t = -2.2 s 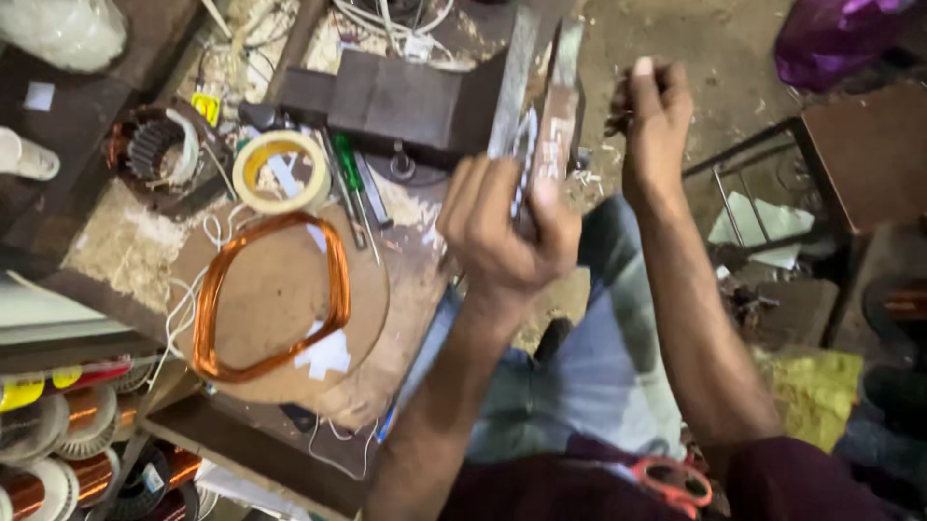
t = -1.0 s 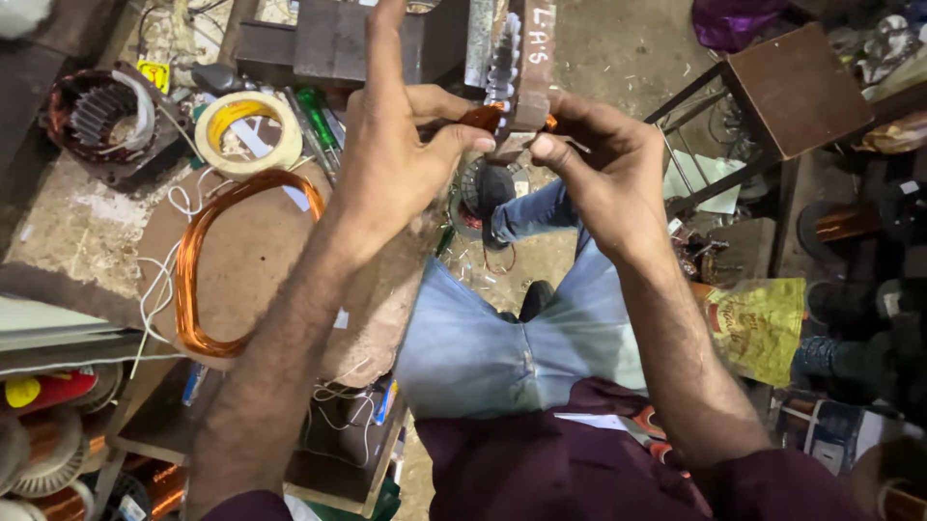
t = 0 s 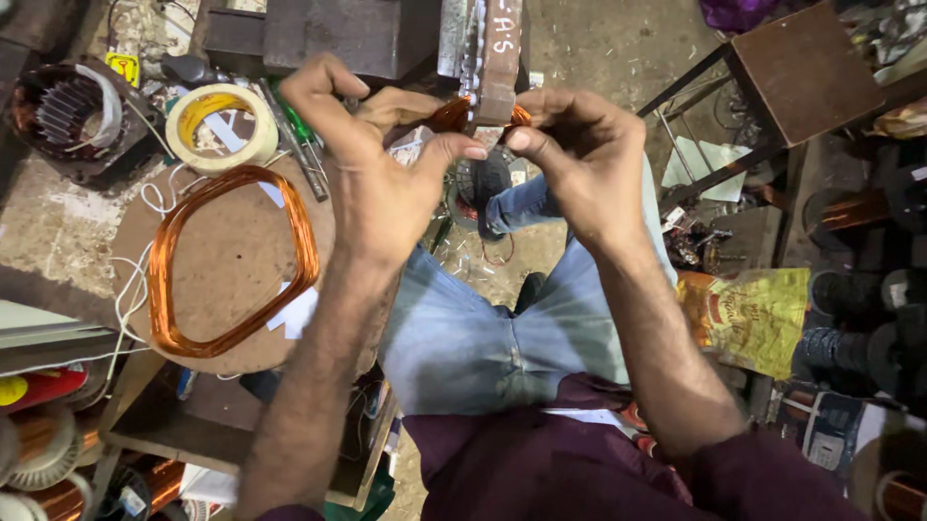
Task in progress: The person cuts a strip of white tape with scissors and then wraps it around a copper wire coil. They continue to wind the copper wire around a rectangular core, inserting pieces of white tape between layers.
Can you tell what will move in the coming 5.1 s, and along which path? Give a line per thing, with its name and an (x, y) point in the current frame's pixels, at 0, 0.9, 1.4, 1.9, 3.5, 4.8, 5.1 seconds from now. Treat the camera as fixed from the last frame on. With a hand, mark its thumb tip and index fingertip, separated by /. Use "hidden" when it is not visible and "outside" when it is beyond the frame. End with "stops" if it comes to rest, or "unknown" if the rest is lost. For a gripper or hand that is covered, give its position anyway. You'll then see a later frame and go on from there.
left hand: (473, 129)/(356, 73) (448, 127)/(387, 64) (467, 230)/(445, 203) (479, 210)/(496, 186) (665, 248)/(663, 226) (523, 192)/(504, 169) (169, 238)/(133, 232)
right hand: (511, 138)/(518, 103) (501, 144)/(532, 123) (532, 185)/(570, 127) (496, 200)/(492, 161) unknown

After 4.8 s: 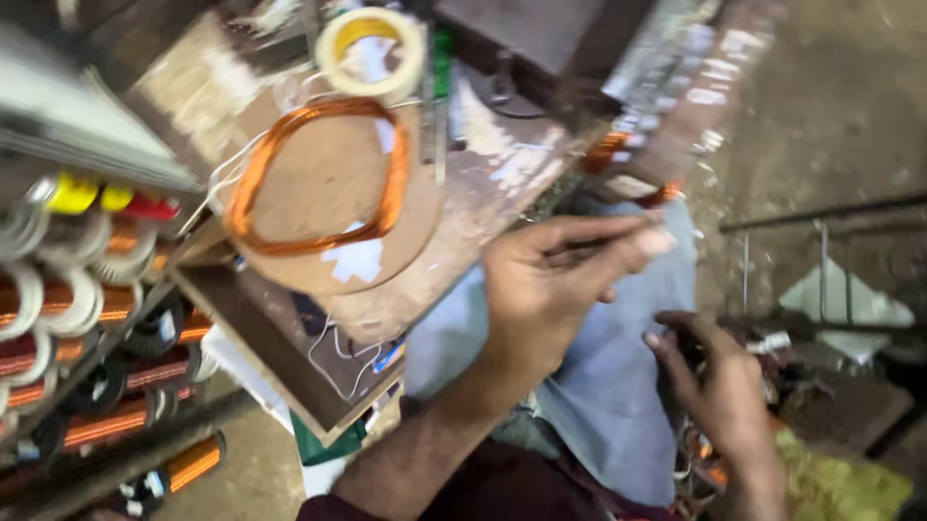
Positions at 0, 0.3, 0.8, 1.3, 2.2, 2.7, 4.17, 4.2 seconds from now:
copper wire coil: (319, 177) (319, 177) (296, 186) (309, 295) (632, 356) (568, 286) (705, 203) (702, 187)
left hand: (635, 256)/(626, 227) (329, 155)/(308, 140) (218, 137)/(211, 125) (359, 252)/(347, 233) (572, 306)/(580, 297) (458, 251)/(469, 279) (320, 131)/(324, 130) (341, 128)/(346, 125)
right hand: (660, 336)/(670, 318) (648, 327)/(666, 316) (488, 394)/(487, 370) (459, 389)/(453, 354) (783, 377)/(752, 401) (678, 285)/(687, 265) (673, 252)/(714, 201) (669, 243)/(713, 194)

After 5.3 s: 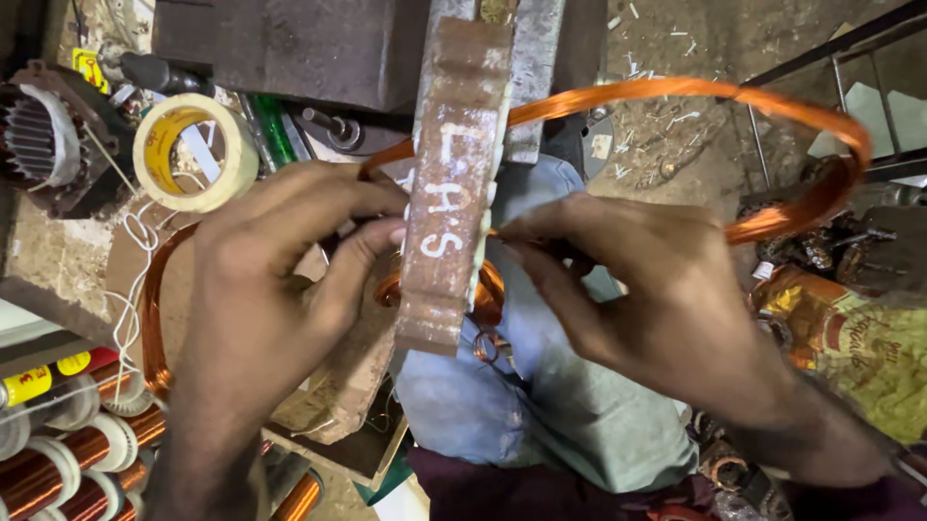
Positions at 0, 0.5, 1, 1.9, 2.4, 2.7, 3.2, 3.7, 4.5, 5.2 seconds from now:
copper wire coil: (652, 152) (549, 185) (529, 201) (534, 230) (531, 242) (567, 216) (594, 234) (570, 223) (585, 161) (585, 161)
left hand: (393, 224)/(400, 203) (395, 201)/(398, 190) (415, 170)/(413, 154) (412, 167)/(409, 141) (382, 164)/(380, 142) (379, 176)/(381, 156) (383, 177)/(365, 169) (401, 194)/(392, 174) (400, 230)/(252, 180) (425, 166)/(315, 151)
right hand: (534, 251)/(530, 231) (542, 123)/(538, 106) (541, 175)/(542, 153) (521, 186)/(528, 159) (548, 173)/(515, 159) (553, 287)/(554, 233) (684, 310)/(683, 305) (664, 265)/(644, 278) (508, 380)/(501, 364) (303, 362)/(271, 372)

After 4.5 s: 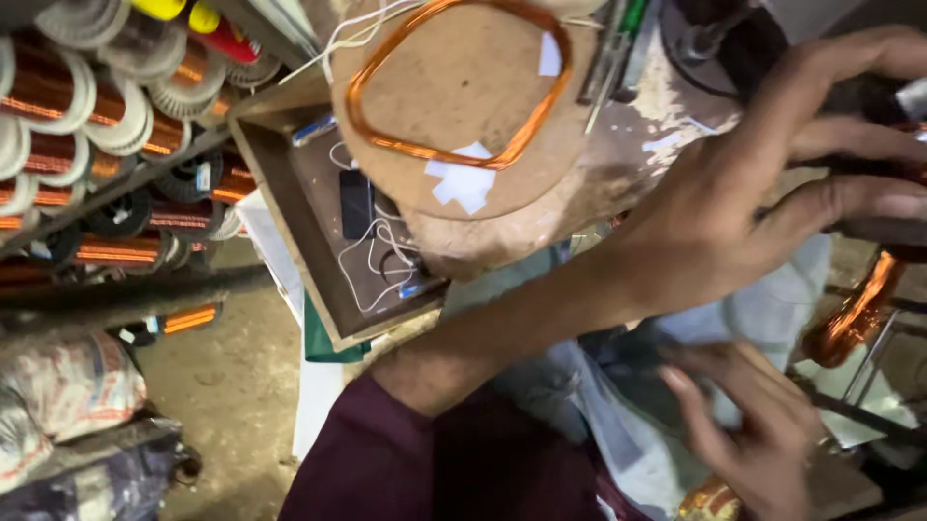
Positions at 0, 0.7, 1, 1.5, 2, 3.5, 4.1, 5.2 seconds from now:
small white tape piece: (487, 185) (476, 186) (570, 202) (823, 314) (896, 333) hidden hidden hidden
small white tape piece: hidden hidden hidden hidden hidden hidden (534, 146) (826, 318)
left hand: (900, 198)/(882, 65) (820, 176)/(877, 91) (857, 242)/outside (755, 306)/(779, 286) (784, 301)/(805, 298) outside/(890, 40) (917, 227)/(872, 105) (823, 296)/(839, 293)
right hand: (679, 367)/(689, 352) (520, 205)/(510, 188) (608, 214)/(608, 205) (751, 336)/(783, 315) (815, 350)/(839, 324) (859, 265)/(895, 243) (543, 175)/(540, 150) (817, 333)/(841, 318)

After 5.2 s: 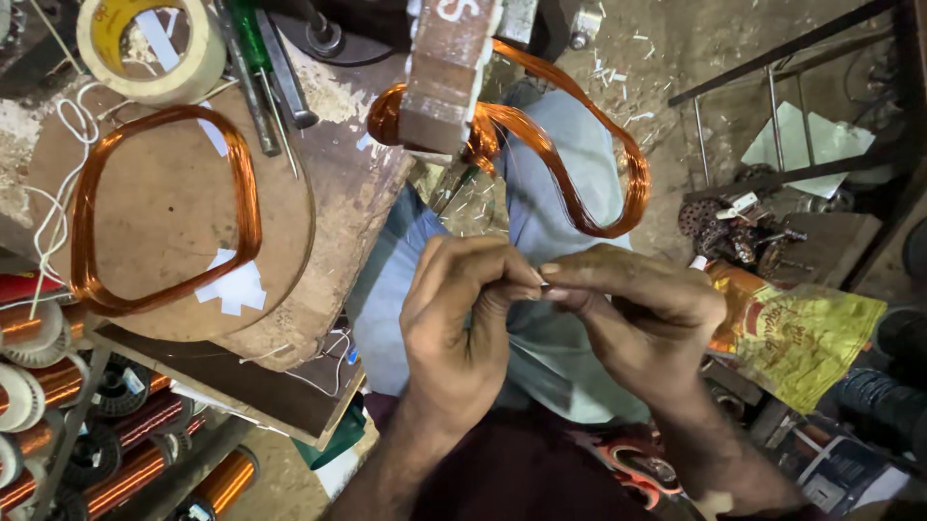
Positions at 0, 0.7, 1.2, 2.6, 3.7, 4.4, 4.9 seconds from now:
copper wire coil: (572, 145) (572, 145) (572, 145) (563, 158) (623, 177) (596, 82) (513, 90)
small white tape piece: (543, 281) (524, 230) (493, 125) hidden hidden hidden hidden
left hand: (521, 271)/(522, 265) (466, 242)/(446, 226) (452, 200)/(325, 148) (494, 118)/(374, 92) (491, 112)/(373, 103) (352, 100)/(405, 75) (367, 63)/(347, 34)
right hand: (560, 286)/(560, 266) (561, 218)/(554, 203) (524, 143)/(527, 120) (645, 135)/(648, 122) (749, 246)/(733, 227) (529, 214)/(496, 160) (543, 143)/(534, 115)

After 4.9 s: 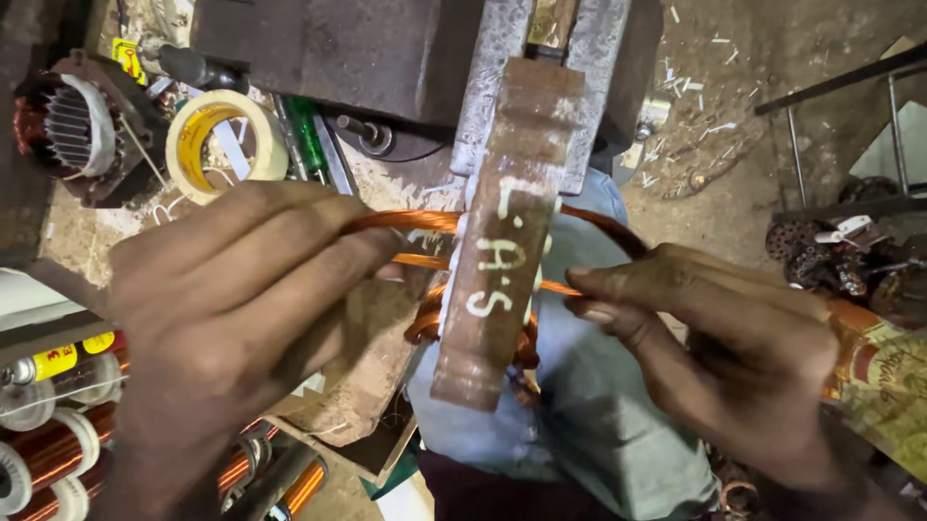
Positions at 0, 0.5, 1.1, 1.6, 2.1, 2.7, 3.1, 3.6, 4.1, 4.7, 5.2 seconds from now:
copper wire coil: (558, 246) (426, 204) (438, 236) (552, 275) (565, 279) (561, 286) (570, 279) (586, 265) (590, 280) (592, 228) (576, 210)
left hand: (406, 250)/(384, 228) (354, 218)/(390, 210) (394, 267)/(422, 243) (426, 226)/(452, 207) (473, 219)/(479, 185) (446, 190)/(443, 164) (389, 185)/(442, 158) (406, 198)/(426, 165) (491, 310)/(478, 257) (465, 238)/(493, 232) (433, 246)/(460, 236)
right hand: (594, 298)/(582, 271) (564, 306)/(555, 265) (549, 255)/(569, 193) (553, 224)/(571, 207) (569, 211)/(579, 187) (560, 212)/(568, 198) (564, 185)/(589, 150) (587, 369)/(622, 333) (708, 358)/(659, 344) (578, 257)/(601, 223) (546, 282)/(562, 260)

